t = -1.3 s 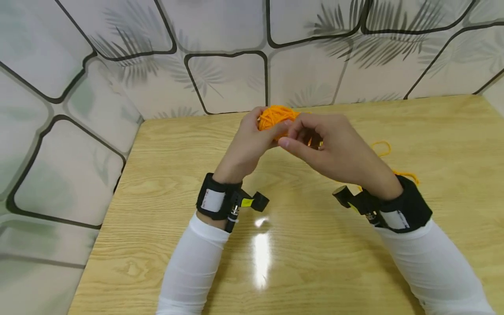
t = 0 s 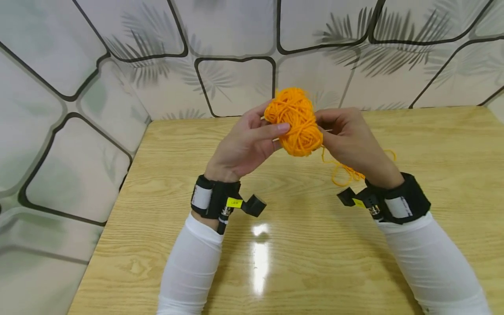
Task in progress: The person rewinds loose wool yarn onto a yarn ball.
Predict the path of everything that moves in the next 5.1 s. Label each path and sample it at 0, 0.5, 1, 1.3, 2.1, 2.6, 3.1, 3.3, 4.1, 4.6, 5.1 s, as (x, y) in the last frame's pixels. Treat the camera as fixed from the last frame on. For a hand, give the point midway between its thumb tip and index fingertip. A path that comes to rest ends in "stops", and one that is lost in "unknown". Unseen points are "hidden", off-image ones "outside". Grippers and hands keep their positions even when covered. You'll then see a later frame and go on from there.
orange yarn ball: (294, 122) (275, 107) (277, 121) (292, 146) (278, 89) (296, 135) (309, 137) (299, 104) (281, 95) (275, 87) (285, 123)
loose orange yarn strand: (349, 172) (355, 178) (357, 177) (363, 168) (366, 179) (368, 166) (366, 165) (360, 167) (367, 175) (384, 163) (357, 171)
left hand: (290, 113) (273, 100) (277, 116) (294, 136) (278, 94) (300, 131) (306, 132) (288, 105) (281, 92) (271, 79) (289, 107)
right hand: (303, 128) (292, 149) (307, 142) (321, 124) (306, 138) (322, 124) (319, 119) (312, 120) (296, 133) (289, 146) (306, 135)

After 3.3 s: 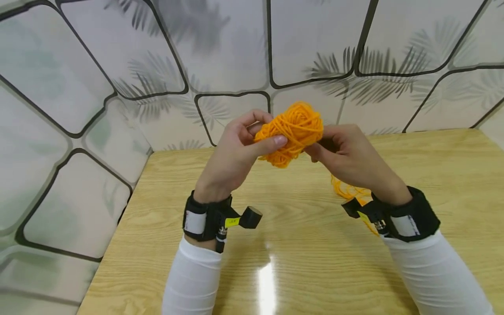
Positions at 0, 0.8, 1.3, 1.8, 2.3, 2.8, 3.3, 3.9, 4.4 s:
orange yarn ball: (290, 134) (273, 125) (267, 118) (278, 151) (285, 169) (291, 180) (286, 169) (268, 135) (266, 133)
loose orange yarn strand: (352, 192) (359, 200) (374, 188) (350, 195) (352, 192) (351, 191) (346, 195) (357, 205) (345, 200)
left hand: (280, 135) (273, 122) (263, 111) (280, 136) (291, 166) (298, 175) (296, 168) (270, 125) (271, 127)
right hand: (304, 147) (289, 160) (282, 172) (299, 161) (304, 149) (300, 148) (298, 155) (288, 168) (286, 174)

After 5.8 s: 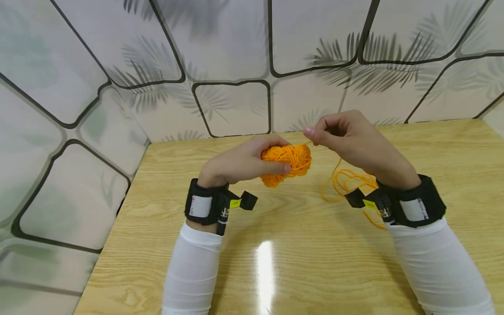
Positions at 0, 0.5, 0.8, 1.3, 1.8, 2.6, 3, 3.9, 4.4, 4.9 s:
orange yarn ball: (286, 164) (279, 126) (271, 119) (266, 114) (283, 130) (289, 151) (289, 149) (281, 136) (270, 120) (277, 128)
loose orange yarn strand: (351, 184) (345, 193) (360, 191) (369, 180) (344, 189) (351, 183) (351, 184) (348, 188) (345, 192) (343, 190)
left hand: (291, 161) (280, 122) (270, 113) (265, 108) (282, 123) (288, 145) (290, 132) (284, 123) (264, 107) (274, 111)
right hand: (311, 140) (292, 155) (283, 164) (278, 169) (288, 155) (315, 129) (309, 127) (297, 146) (292, 155) (293, 158)

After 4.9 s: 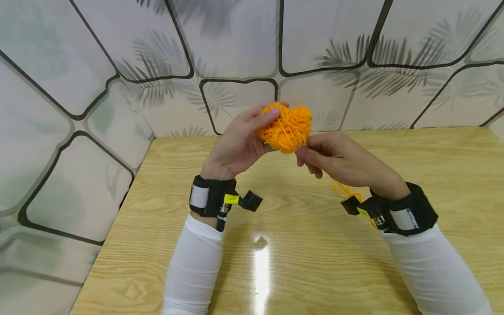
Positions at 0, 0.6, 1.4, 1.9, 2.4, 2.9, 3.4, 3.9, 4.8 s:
orange yarn ball: (286, 127) (297, 168) (282, 117) (286, 121) (294, 161) (283, 134) (281, 117) (290, 128) (295, 144)
loose orange yarn strand: (350, 192) (357, 185) (344, 192) (338, 190) (359, 189) (358, 187) (346, 192) (350, 188) (360, 187)
left hand: (284, 110) (307, 152) (281, 111) (282, 112) (301, 149) (290, 128) (277, 110) (287, 119) (300, 135)
right hand: (301, 158) (311, 149) (299, 156) (297, 158) (316, 142) (318, 140) (299, 153) (304, 153) (320, 138)

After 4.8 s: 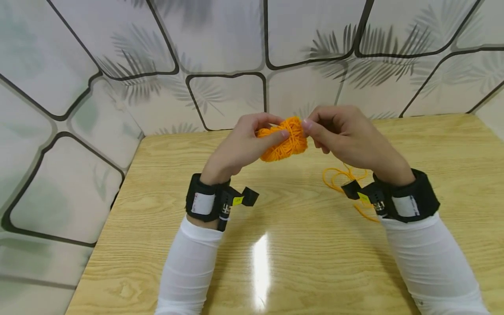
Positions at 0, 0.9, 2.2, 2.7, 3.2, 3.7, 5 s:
orange yarn ball: (283, 139) (273, 111) (280, 133) (269, 111) (273, 121) (289, 152) (268, 120)
loose orange yarn strand: (346, 180) (330, 188) (334, 191) (322, 189) (322, 188) (326, 179) (311, 181)
left hand: (287, 130) (269, 104) (278, 123) (262, 99) (270, 104) (295, 146) (270, 110)
right hand: (307, 132) (284, 153) (295, 142) (284, 151) (291, 147) (305, 135) (287, 149)

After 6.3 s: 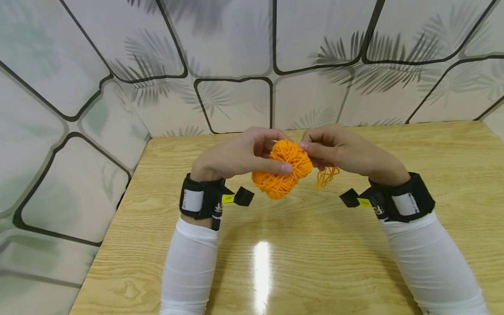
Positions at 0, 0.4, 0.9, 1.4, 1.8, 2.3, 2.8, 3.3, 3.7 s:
orange yarn ball: (282, 168) (277, 158) (256, 121) (198, 97) (188, 97) (247, 105) (270, 117) (221, 109) (185, 108)
loose orange yarn strand: (327, 175) (327, 163) (323, 167) (337, 161) (354, 159) (323, 183) (315, 185) (324, 175) (365, 151)
left hand: (291, 161) (287, 155) (260, 113) (196, 85) (182, 87) (244, 92) (273, 98) (224, 94) (180, 90)
right hand: (305, 154) (312, 151) (311, 155) (328, 155) (347, 149) (306, 146) (286, 147) (308, 139) (341, 126)

